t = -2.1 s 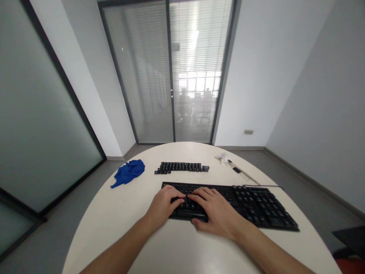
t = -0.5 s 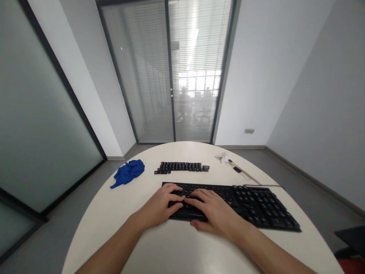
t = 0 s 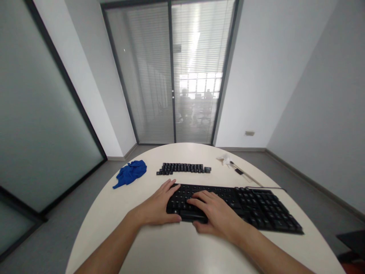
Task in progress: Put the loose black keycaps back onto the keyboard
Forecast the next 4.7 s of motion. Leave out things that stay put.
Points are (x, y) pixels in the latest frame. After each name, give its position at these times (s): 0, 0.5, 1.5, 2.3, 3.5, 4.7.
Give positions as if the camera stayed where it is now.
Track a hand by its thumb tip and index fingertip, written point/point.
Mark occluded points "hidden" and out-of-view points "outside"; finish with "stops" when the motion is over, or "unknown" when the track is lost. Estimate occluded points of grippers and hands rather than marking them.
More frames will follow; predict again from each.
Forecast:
small black keycap: (171, 173) (171, 173) (170, 172) (181, 197) (182, 200) (183, 202)
left hand: (178, 221)/(180, 186) (175, 224)/(176, 183) (166, 194)/(170, 184) (166, 194)/(173, 188) (167, 187)/(171, 183) (164, 177)/(170, 171)
right hand: (198, 223)/(187, 203) (197, 224)/(188, 205) (171, 174)/(171, 172) (184, 200)/(183, 198) (188, 210)/(185, 207) (186, 208)/(186, 209)

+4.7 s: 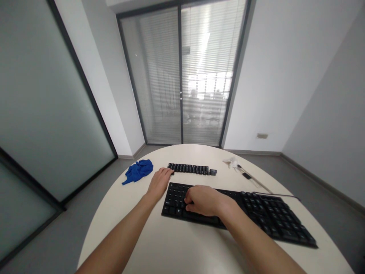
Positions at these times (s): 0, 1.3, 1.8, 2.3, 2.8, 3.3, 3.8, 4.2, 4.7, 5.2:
small black keycap: (173, 173) (172, 176) (182, 184) (181, 189) (180, 196) (180, 197) (181, 198) (181, 200) hidden hidden
wide black keycap: (165, 173) (165, 173) (165, 173) (165, 173) (165, 173) (165, 173) (165, 173) (165, 173) (164, 175) (169, 185)
left hand: (169, 177)/(175, 172) (171, 178)/(174, 177) (181, 188)/(181, 183) (180, 193)/(182, 187) (179, 198)/(182, 195) (178, 196)/(179, 196) (166, 179)/(169, 174) (164, 178)/(167, 170) (164, 177)/(166, 174) (169, 189)/(171, 185)
right hand: (189, 209)/(189, 210) (190, 209)/(189, 211) (187, 192)/(184, 185) (183, 194)/(183, 190) (183, 199)/(182, 200) (184, 199)/(183, 200) (184, 199)/(181, 197) (185, 201)/(182, 203) (184, 217)/(181, 206) unknown

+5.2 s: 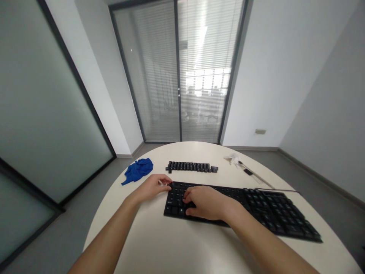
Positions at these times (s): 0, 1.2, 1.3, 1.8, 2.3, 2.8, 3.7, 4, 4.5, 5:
wide black keycap: (170, 184) (171, 197) (171, 197) (172, 197) (172, 198) hidden hidden (171, 198) stops
small black keycap: (170, 171) (170, 171) (170, 171) (170, 171) (170, 171) (170, 172) (169, 175) (170, 174) (180, 178) (178, 184)
left hand: (171, 188)/(172, 183) (168, 197)/(170, 199) (169, 198)/(170, 199) (170, 194)/(171, 186) (170, 194)/(171, 177) (167, 177)/(172, 168) (167, 178)/(170, 178) (170, 175)/(171, 173) (182, 179)/(180, 175) (180, 178)/(179, 181)

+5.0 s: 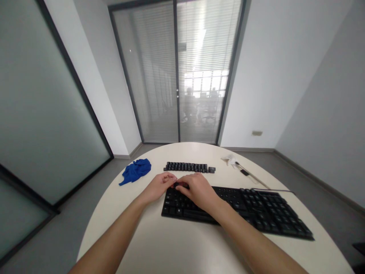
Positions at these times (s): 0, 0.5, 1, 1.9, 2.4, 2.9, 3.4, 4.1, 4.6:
small black keycap: (176, 184) (177, 193) (176, 196) (177, 195) (177, 196) (177, 199) (177, 199) hidden hidden
left hand: (178, 178)/(177, 181) (176, 193)/(178, 193) (174, 196)/(174, 197) (176, 197)/(178, 195) (176, 199)/(176, 198) (176, 201)/(175, 203) (175, 196)/(173, 197) (165, 196)/(162, 195) (188, 198)/(190, 184)
right hand: (178, 188)/(176, 186) (178, 199)/(179, 198) (179, 199)/(179, 199) (180, 195)/(178, 199) (179, 197)/(178, 200) (185, 189)/(184, 188) (195, 225)/(185, 196) (210, 172)/(207, 170) (216, 174)/(213, 171)

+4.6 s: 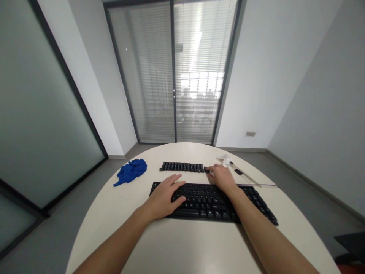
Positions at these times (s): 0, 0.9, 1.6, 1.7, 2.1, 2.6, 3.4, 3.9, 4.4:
black keycap: (208, 171) (213, 188) (218, 194) (218, 194) (217, 193) (214, 195) stops
right hand: (210, 173)/(208, 170) (214, 189)/(211, 189) (219, 194)/(217, 196) (219, 195)/(217, 196) (219, 196)/(217, 196) (214, 196)/(214, 198) (214, 197)/(215, 199) (217, 187)/(213, 187) (211, 176)/(208, 177)

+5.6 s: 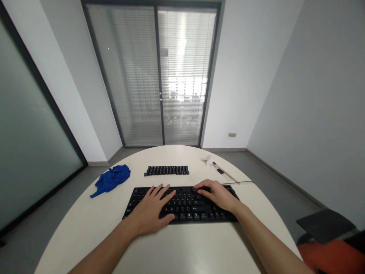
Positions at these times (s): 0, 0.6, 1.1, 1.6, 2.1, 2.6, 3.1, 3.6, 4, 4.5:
small black keycap: (186, 167) (186, 167) (186, 167) (186, 167) (186, 167) (186, 167) (186, 167) (186, 167) (188, 170) (191, 185)
right hand: (199, 190)/(195, 188) (198, 191)/(194, 190) (201, 193)/(194, 193) (205, 194)/(193, 193) (198, 201)/(193, 195) (188, 234)/(191, 193) (187, 205)/(194, 197) (195, 177)/(193, 176) (191, 175)/(189, 172) (193, 186)/(192, 185)

